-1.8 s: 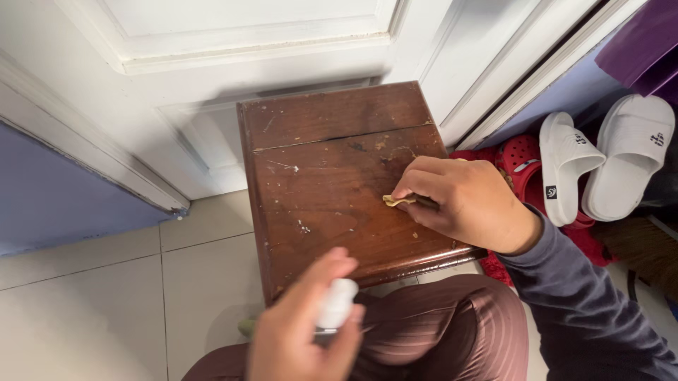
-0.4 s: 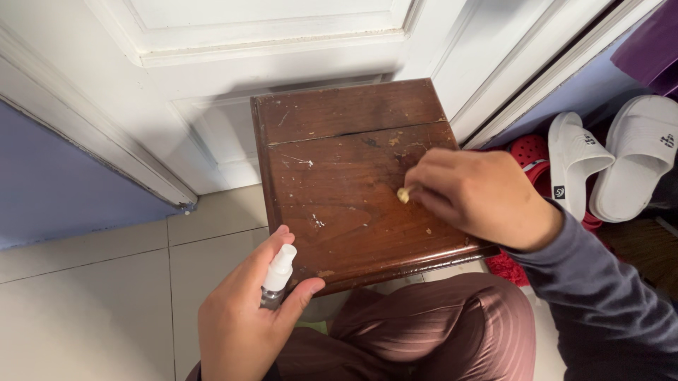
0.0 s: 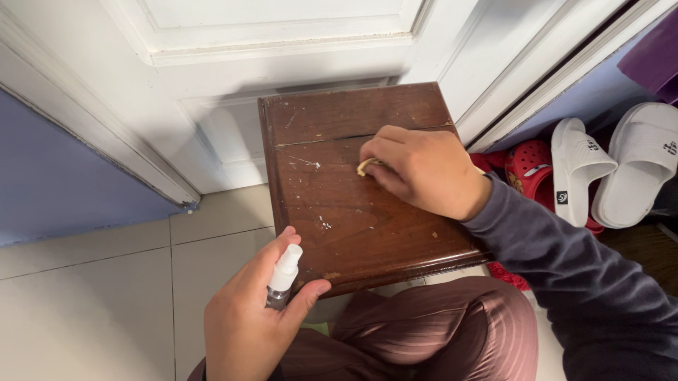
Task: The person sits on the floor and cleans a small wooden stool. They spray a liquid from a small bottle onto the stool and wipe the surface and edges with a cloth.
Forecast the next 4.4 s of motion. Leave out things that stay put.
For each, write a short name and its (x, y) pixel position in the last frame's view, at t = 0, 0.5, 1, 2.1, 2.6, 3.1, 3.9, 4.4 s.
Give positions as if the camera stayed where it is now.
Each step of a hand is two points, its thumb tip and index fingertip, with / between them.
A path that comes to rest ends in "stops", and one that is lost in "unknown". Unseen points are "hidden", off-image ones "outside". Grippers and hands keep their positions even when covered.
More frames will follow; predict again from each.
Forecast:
yellow cloth: (371, 166) (376, 211) (343, 175) (324, 198) (334, 160) (333, 168) (335, 210) (333, 171)
right hand: (370, 170)/(368, 161) (380, 218)/(369, 202) (346, 178)/(346, 168) (331, 199)/(323, 191) (332, 163)/(332, 156) (328, 175)/(324, 167) (333, 221)/(328, 207) (325, 177)/(325, 170)

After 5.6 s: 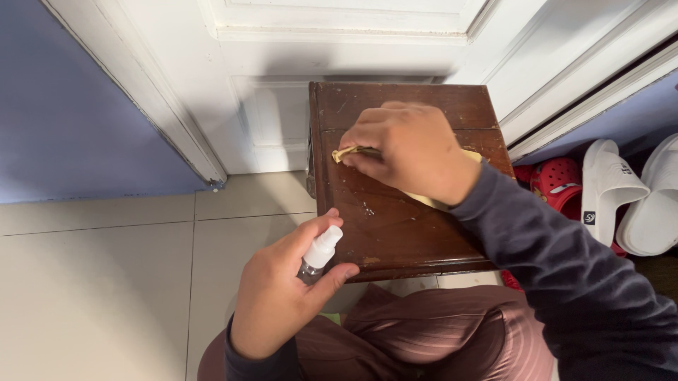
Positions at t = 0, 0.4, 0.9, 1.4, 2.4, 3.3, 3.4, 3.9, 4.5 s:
yellow cloth: (355, 152) (369, 172) (349, 196) (414, 184) (403, 183) (419, 181) (424, 189) (417, 171) (432, 186)
right hand: (350, 158)/(346, 146) (382, 178)/(363, 173) (349, 202)/(342, 185) (382, 162)/(380, 154) (370, 143)/(363, 132) (385, 151)/(381, 144) (392, 169)/(387, 162) (385, 135)/(384, 126) (404, 171)/(393, 159)

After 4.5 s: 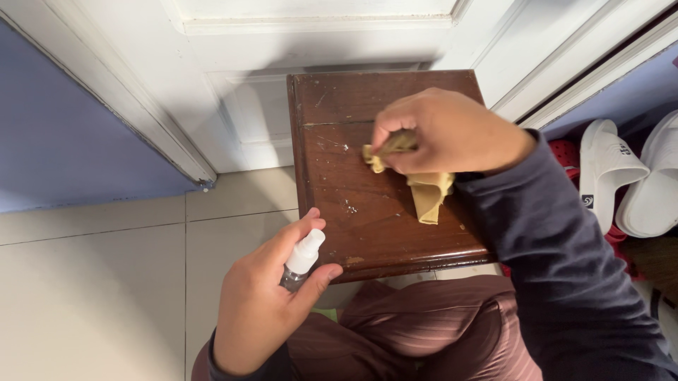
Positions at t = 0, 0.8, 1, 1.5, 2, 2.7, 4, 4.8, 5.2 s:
yellow cloth: (417, 178) (408, 174) (403, 159) (428, 171) (423, 159) (439, 146) (473, 132) (419, 112) (446, 136)
right hand: (387, 164)/(376, 152) (366, 143)/(359, 128) (373, 111)/(372, 107) (406, 146)/(399, 136) (396, 112)/(396, 108) (431, 139)/(433, 95) (469, 122)/(460, 111) (426, 122)/(425, 116) (454, 152)/(452, 144)

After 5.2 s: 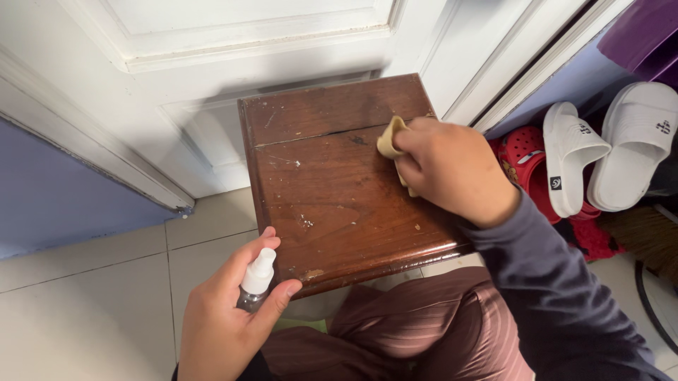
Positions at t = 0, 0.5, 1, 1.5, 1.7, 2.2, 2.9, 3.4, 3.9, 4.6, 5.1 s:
small clear spray bottle with white top: (254, 290) (265, 288) (262, 289) (264, 289) (264, 289) (264, 289) (264, 289) (263, 288) (262, 290) (304, 284) (319, 266)
yellow cloth: (393, 143) (390, 190) (379, 118) (399, 147) (385, 147) (399, 130) (393, 131) (423, 146) (404, 132) (438, 170) (434, 173)
left hand: (297, 284)/(273, 243) (309, 282)/(280, 239) (307, 286)/(277, 247) (308, 287)/(278, 244) (307, 286)/(277, 246) (307, 284)/(279, 244) (306, 285)/(279, 242) (306, 284)/(278, 243) (305, 286)/(278, 246) (348, 259)/(318, 224) (363, 250)/(328, 195)
right hand: (403, 157)/(400, 149) (406, 203)/(391, 191) (384, 126)/(379, 117) (405, 161)/(393, 146) (381, 161)/(386, 149) (398, 136)/(391, 134) (385, 142)/(386, 136) (412, 152)/(411, 150) (397, 143)/(392, 139) (430, 183)/(420, 167) (428, 187)/(423, 175)

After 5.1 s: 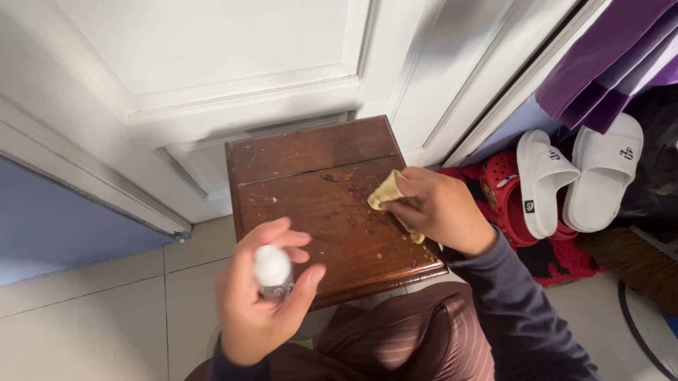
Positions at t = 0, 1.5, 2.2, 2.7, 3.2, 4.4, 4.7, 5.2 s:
small clear spray bottle with white top: (274, 282) (281, 241) (281, 242) (281, 241) (280, 243) (278, 299) (255, 284) (215, 252)
yellow cloth: (392, 195) (403, 160) (404, 139) (423, 176) (441, 227) (439, 263) (426, 285) (382, 314)
left hand: (318, 267)/(282, 220) (296, 247)/(275, 191) (294, 246)/(273, 191) (294, 243)/(273, 187) (293, 244)/(274, 189) (311, 298)/(271, 271) (291, 277)/(246, 254) (251, 246)/(200, 229)
right hand: (387, 207)/(382, 197) (392, 169)/(388, 164) (398, 146)/(397, 138) (415, 184)/(414, 174) (433, 233)/(431, 223) (435, 255)/(430, 240) (420, 278)/(418, 263) (368, 316)/(369, 288)

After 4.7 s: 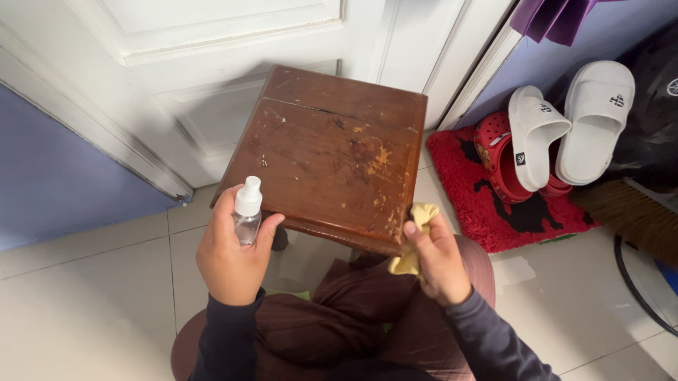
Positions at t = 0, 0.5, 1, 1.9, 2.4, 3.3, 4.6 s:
brown wooden stool: (328, 155) (322, 157) (325, 146) (321, 142) (331, 148) (326, 145) (326, 145)
small clear spray bottle with white top: (247, 217) (211, 191) (271, 249) (251, 232) (230, 215) (235, 239) (233, 239)
yellow cloth: (415, 233) (372, 259) (418, 215) (445, 186) (433, 221) (326, 234) (319, 230)
left hand: (282, 214)/(239, 187) (245, 188)/(196, 167) (319, 257)/(263, 215) (290, 250)/(252, 199) (263, 239)/(239, 187) (267, 239)/(238, 215) (258, 239)/(239, 215)
right hand: (410, 225)/(408, 213) (359, 260)/(360, 237) (404, 222)/(411, 215) (422, 188)/(439, 174) (415, 222)/(436, 199) (316, 246)/(325, 239) (322, 242)/(317, 231)

